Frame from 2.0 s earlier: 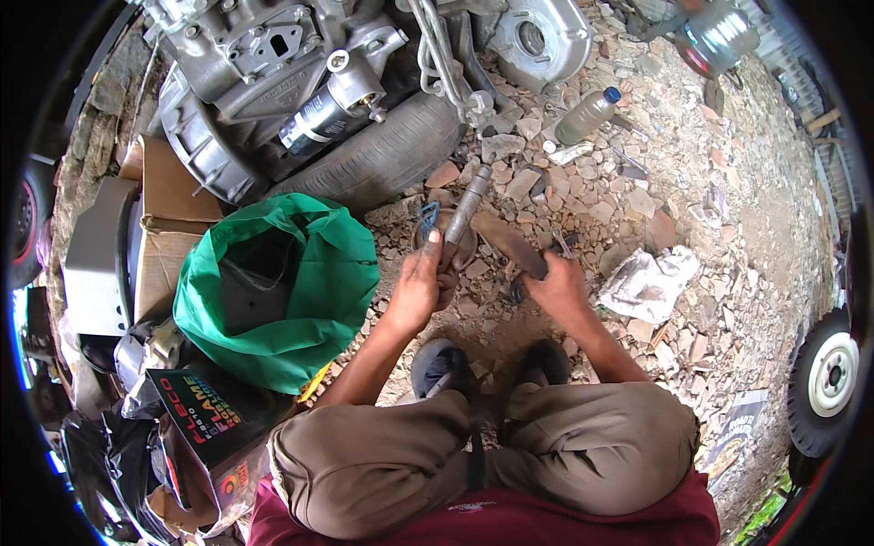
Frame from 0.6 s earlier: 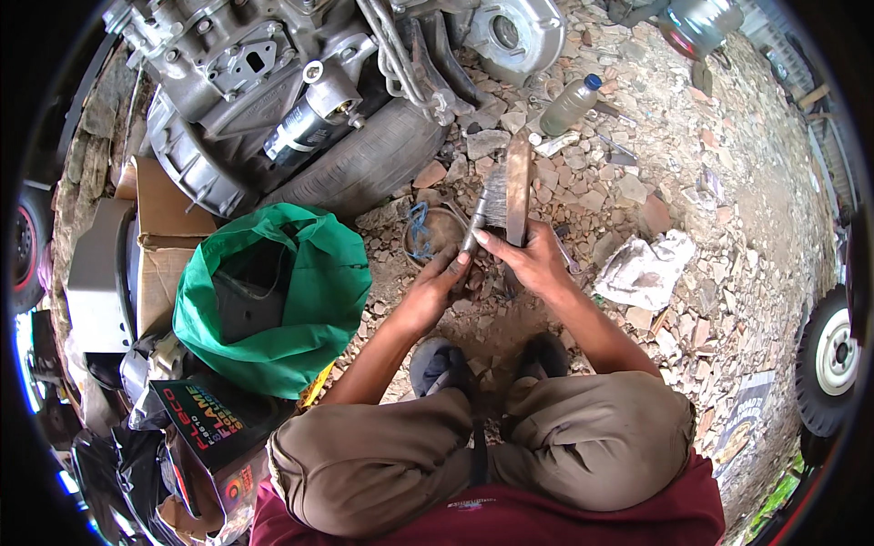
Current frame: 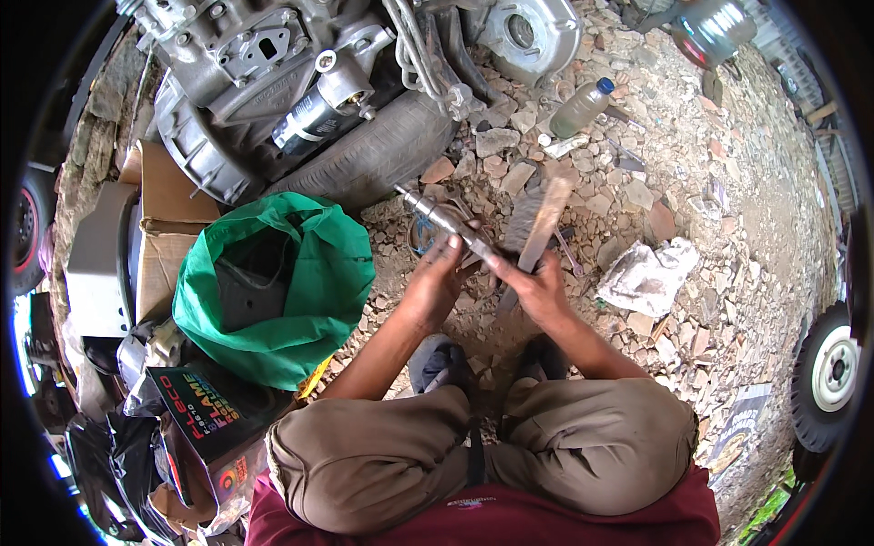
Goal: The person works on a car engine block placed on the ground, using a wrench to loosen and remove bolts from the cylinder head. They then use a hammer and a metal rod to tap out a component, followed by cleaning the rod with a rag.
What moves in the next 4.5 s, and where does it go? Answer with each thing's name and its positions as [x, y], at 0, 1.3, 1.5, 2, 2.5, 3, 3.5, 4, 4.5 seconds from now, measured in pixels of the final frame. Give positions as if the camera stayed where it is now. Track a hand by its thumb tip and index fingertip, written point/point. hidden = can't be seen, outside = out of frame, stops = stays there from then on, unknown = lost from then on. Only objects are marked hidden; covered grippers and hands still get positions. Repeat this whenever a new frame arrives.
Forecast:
metal injector rod: [451, 222] [455, 233] [443, 226] [468, 232] [439, 225] [501, 268] [547, 271] hidden hidden
wooden wire brush: [538, 232] [506, 210] [521, 191] [476, 241] [501, 198] [495, 271] [495, 271] hidden hidden
stained white rag: [647, 278] [647, 278] [647, 278] [647, 278] [647, 278] [647, 278] [650, 271] [532, 242] [539, 242]
left hand: [446, 232]/[473, 220] [457, 244]/[445, 235] [445, 242]/[434, 235] [451, 241]/[464, 262] [423, 228]/[439, 260] [493, 262]/[503, 287] [541, 269]/[547, 285] [524, 241]/[535, 235] [500, 281]/[457, 222]
right hand: [495, 256]/[492, 255] [515, 226]/[525, 215] [522, 221]/[534, 215] [495, 235]/[503, 222] [509, 231]/[520, 221] [568, 268]/[581, 246] [631, 271]/[638, 264] [540, 254]/[556, 226] [544, 198]/[524, 190]

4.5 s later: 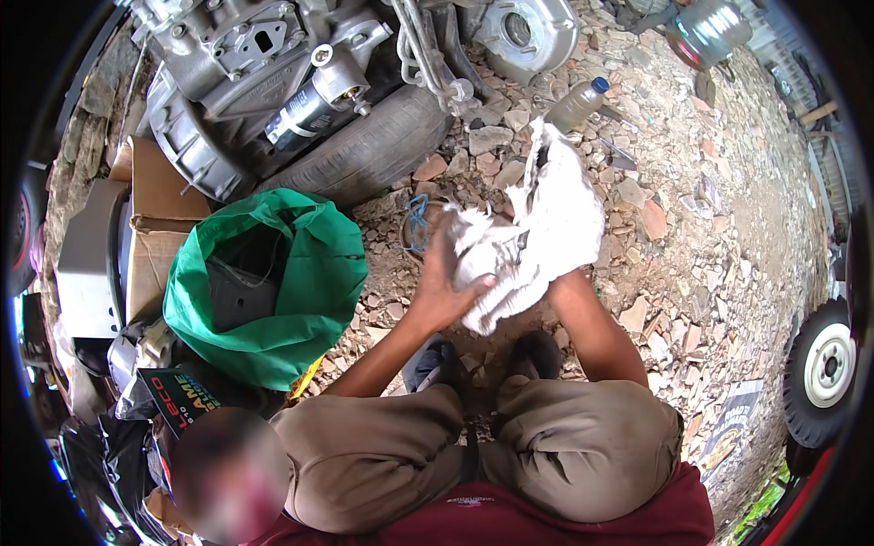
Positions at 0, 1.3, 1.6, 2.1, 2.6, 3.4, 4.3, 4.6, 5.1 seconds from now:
metal injector rod: hidden hidden hidden [485, 241] [490, 260] [466, 248] hidden hidden hidden
stained white rag: [535, 239] [485, 242] [485, 258] [493, 261] [487, 254] [490, 264] [482, 235] [478, 236] [475, 274]
left hand: [494, 278]/[451, 219] [485, 274]/[488, 261] [493, 280]/[496, 269] [489, 265]/[464, 236] [495, 285]/[478, 242] [460, 257]/[473, 262] [474, 251]/[489, 251] [479, 229]/[482, 239] [463, 194]/[478, 220]
right hand: [538, 196]/[518, 188] [504, 218]/[495, 211] [505, 225]/[489, 229] [509, 241]/[499, 232] [502, 234]/[491, 223] [514, 232]/[483, 228] [491, 249]/[492, 227] [484, 245]/[491, 222] [481, 258]/[484, 231]

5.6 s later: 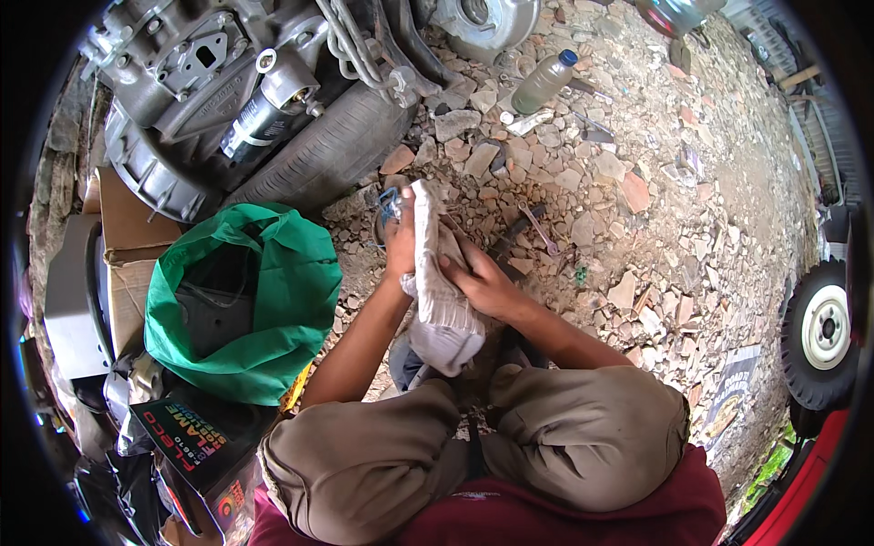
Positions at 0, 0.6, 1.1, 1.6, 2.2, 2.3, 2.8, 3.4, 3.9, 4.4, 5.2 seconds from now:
metal injector rod: hidden hidden [428, 218] [411, 242] [393, 269] [393, 277] [411, 263] [438, 242] [447, 231] [511, 220] [427, 223]
stained white rag: [440, 280] [443, 281] [457, 272] [461, 274] [441, 278] [444, 283] [447, 221] [518, 202] [487, 218] [481, 245] [457, 264]
left hand: [417, 198]/[436, 211] [412, 210]/[439, 215] [434, 223]/[440, 220] [432, 227]/[452, 228] [394, 236]/[417, 229] [389, 229]/[410, 225] [421, 218]/[463, 231] [428, 239]/[437, 241] [450, 249]/[447, 239] [425, 219]/[428, 204] [395, 185]/[395, 183]
right hand: [444, 256]/[440, 232] [448, 250]/[443, 257] [463, 252]/[458, 244] [472, 231]/[460, 243] [463, 280]/[459, 291] [476, 278]/[464, 285] [456, 249]/[454, 221] [565, 168]/[524, 168] [527, 187]/[494, 191] [519, 189]/[487, 195] [452, 278]/[455, 269]

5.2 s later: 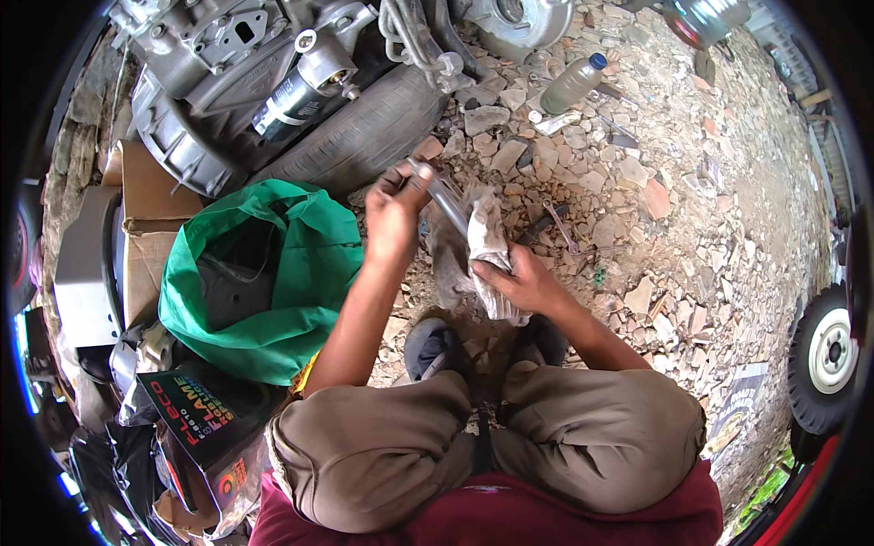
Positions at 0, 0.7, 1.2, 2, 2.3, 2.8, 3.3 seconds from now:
metal injector rod: [455, 213] [476, 207] [496, 212] [540, 168] [546, 169] [566, 144] [479, 189]
stained white rag: [481, 257] [493, 262] [553, 256] [581, 219] stops
small dark sandpaper piece: [623, 141] [623, 141] [623, 141] [623, 141] [620, 137] [623, 115] [607, 40]
left hand: [426, 173]/[426, 171] [432, 174]/[458, 170] [500, 192]/[500, 187] [547, 171]/[541, 185] [561, 165]/[554, 182] [567, 123]/[568, 131] [466, 149]/[448, 120]
right hand: [477, 268]/[479, 260] [494, 234]/[490, 242] [565, 215]/[562, 227] [592, 179]/[601, 172] [618, 152]/[617, 134] [615, 113]/[610, 102] [569, 100]/[535, 34]

